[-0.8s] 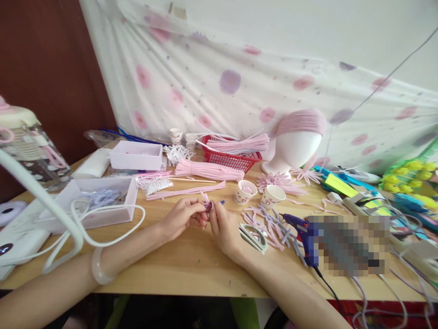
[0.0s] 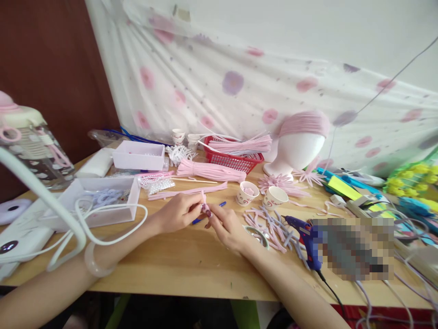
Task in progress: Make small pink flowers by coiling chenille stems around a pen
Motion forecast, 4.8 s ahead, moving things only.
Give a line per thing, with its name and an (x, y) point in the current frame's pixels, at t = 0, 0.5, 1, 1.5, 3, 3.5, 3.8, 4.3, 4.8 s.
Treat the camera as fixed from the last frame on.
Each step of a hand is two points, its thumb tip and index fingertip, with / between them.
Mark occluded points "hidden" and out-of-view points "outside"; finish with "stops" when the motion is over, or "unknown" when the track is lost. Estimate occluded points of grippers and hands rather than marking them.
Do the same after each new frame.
small coiled pink chenille stem: (205, 208) (206, 210) (204, 215) (207, 204) (213, 201) (216, 197) (216, 192) (216, 190) (215, 199)
right hand: (208, 215)/(202, 220) (208, 216)/(200, 220) (203, 217)/(208, 234) (207, 211)/(207, 224) (219, 201)/(218, 205) (223, 200)/(220, 202) (222, 198)/(219, 199) (224, 196)/(218, 196) (214, 198)/(214, 207)

